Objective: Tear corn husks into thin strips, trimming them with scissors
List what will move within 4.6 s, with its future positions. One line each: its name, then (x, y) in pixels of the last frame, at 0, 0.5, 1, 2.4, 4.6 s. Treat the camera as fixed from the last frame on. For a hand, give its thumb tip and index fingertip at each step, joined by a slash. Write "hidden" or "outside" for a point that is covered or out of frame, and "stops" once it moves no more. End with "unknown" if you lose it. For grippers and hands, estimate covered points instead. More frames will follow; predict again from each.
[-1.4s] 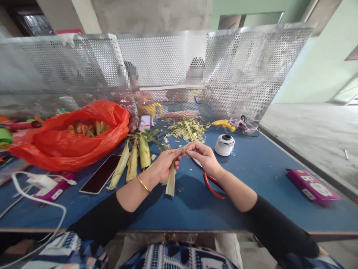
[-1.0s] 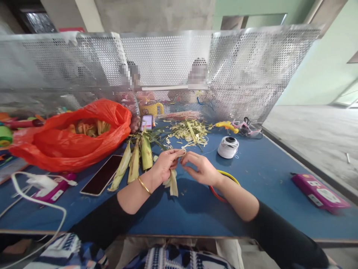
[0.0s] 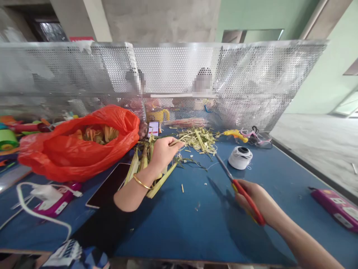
pale green split corn husk: (176, 143) (173, 143) (176, 145) (180, 183) (188, 191)
scissors with red and yellow handles: (238, 188) (212, 188) (209, 182) (213, 195) (213, 195)
left hand: (183, 144)/(181, 149) (180, 144)/(179, 147) (181, 146)/(181, 150) (198, 157)/(192, 160) unknown
right hand: (230, 194)/(230, 194) (218, 184)/(191, 182) (215, 162)/(191, 180) (190, 167)/(191, 169) (198, 168)/(193, 168)

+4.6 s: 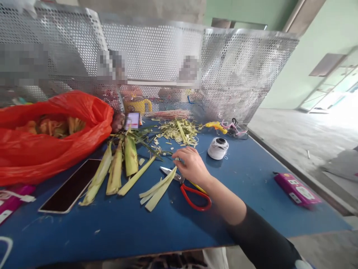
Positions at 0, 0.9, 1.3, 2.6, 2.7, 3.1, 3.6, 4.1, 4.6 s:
pale green split corn husk: (163, 185) (162, 186) (164, 186) (179, 162) (178, 165) (174, 164) (180, 164) (180, 153) (176, 159)
right hand: (175, 161)/(170, 160) (174, 165)/(170, 164) (182, 159)/(177, 160) (188, 144)/(181, 144) (187, 145)/(181, 143) (178, 150)/(177, 150) (173, 155)/(178, 159) (204, 127)/(186, 139) (181, 148)/(184, 158)

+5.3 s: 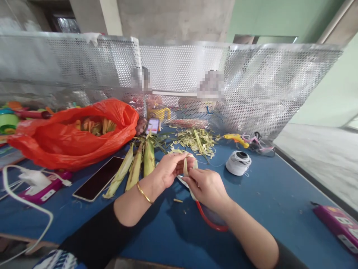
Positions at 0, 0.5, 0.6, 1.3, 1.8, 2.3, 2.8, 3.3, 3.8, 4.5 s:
pale green split corn husk: (186, 166) (193, 170) (196, 166) (188, 169) (186, 170) (181, 172) (198, 177) (183, 170) (178, 166) (196, 166)
left hand: (188, 154)/(191, 156) (196, 153)/(202, 154) (197, 152)/(203, 154) (197, 160)/(200, 161) (192, 163)/(196, 163) (194, 163)/(196, 168) (209, 184)/(208, 192) (188, 162)/(193, 163) (181, 154)/(186, 153) (197, 161)/(199, 168)
right hand: (186, 175)/(191, 185) (200, 161)/(200, 165) (205, 158)/(205, 164) (202, 159)/(202, 162) (193, 167)/(197, 173) (203, 163)/(202, 169) (194, 166)/(201, 174) (193, 177)/(190, 180) (183, 186)/(185, 180) (204, 156)/(203, 169)

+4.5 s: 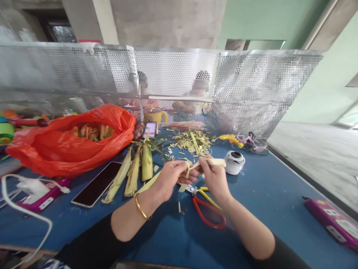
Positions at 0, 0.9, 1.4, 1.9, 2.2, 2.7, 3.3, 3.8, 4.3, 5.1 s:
pale green split corn husk: (191, 167) (188, 169) (180, 163) (190, 174) (192, 177) (193, 173) (187, 173) (183, 173) (184, 173) (192, 179)
left hand: (192, 162)/(194, 168) (189, 172)/(193, 166) (182, 158)/(180, 155) (195, 173)/(197, 176) (200, 184)/(197, 189) (198, 177)/(195, 177) (194, 167)/(188, 171) (187, 163)/(183, 170) (194, 172)/(190, 179) (197, 181)/(196, 182)
right hand: (199, 157)/(198, 169) (192, 163)/(192, 172) (186, 170)/(186, 172) (200, 163)/(198, 166) (195, 164)/(195, 172) (199, 162)/(199, 169) (187, 171)/(187, 161) (193, 174)/(186, 175) (196, 165)/(199, 171) (189, 169)/(195, 173)

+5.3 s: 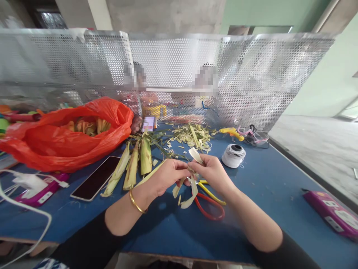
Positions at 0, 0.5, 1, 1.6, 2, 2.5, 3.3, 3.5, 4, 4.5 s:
pale green split corn husk: (192, 174) (194, 172) (190, 164) (190, 165) (189, 166) (190, 169) (191, 173) (192, 173) (191, 174) (188, 168)
left hand: (193, 175)/(197, 176) (193, 167)/(194, 173) (194, 161)/(192, 168) (192, 163)/(191, 169) (190, 163)/(190, 169) (189, 165)/(190, 173) (192, 169)/(192, 176) (192, 168)/(190, 168) (189, 169)/(189, 170) (187, 164)/(186, 165)
right hand: (186, 164)/(195, 170) (188, 158)/(193, 169) (199, 150)/(196, 162) (196, 160)/(193, 163) (193, 158)/(189, 162) (193, 162)/(194, 165) (190, 165)/(192, 165) (191, 165)/(194, 166) (194, 167)/(193, 162) (191, 163)/(191, 159)

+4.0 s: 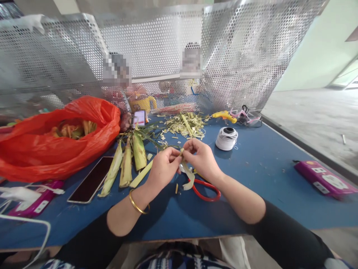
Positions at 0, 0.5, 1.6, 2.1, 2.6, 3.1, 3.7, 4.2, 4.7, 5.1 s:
pale green split corn husk: (184, 162) (181, 156) (186, 170) (189, 168) (190, 165) (177, 157) (176, 152) (173, 154) (171, 160) (170, 162)
left hand: (182, 157)/(181, 158) (179, 153)/(178, 154) (184, 168)/(186, 178) (188, 170)/(192, 178) (194, 171)/(193, 175) (180, 149)/(177, 152) (176, 147)/(179, 149) (181, 153)/(180, 151) (179, 150)/(178, 148) (176, 150)/(176, 147)
right hand: (186, 155)/(185, 150) (182, 151)/(182, 148) (185, 155)/(187, 159) (196, 133)/(198, 138) (200, 127)/(199, 134) (174, 156)/(179, 154) (189, 139)/(186, 139) (174, 161)/(176, 166) (173, 174)/(172, 179) (172, 180)/(166, 183)

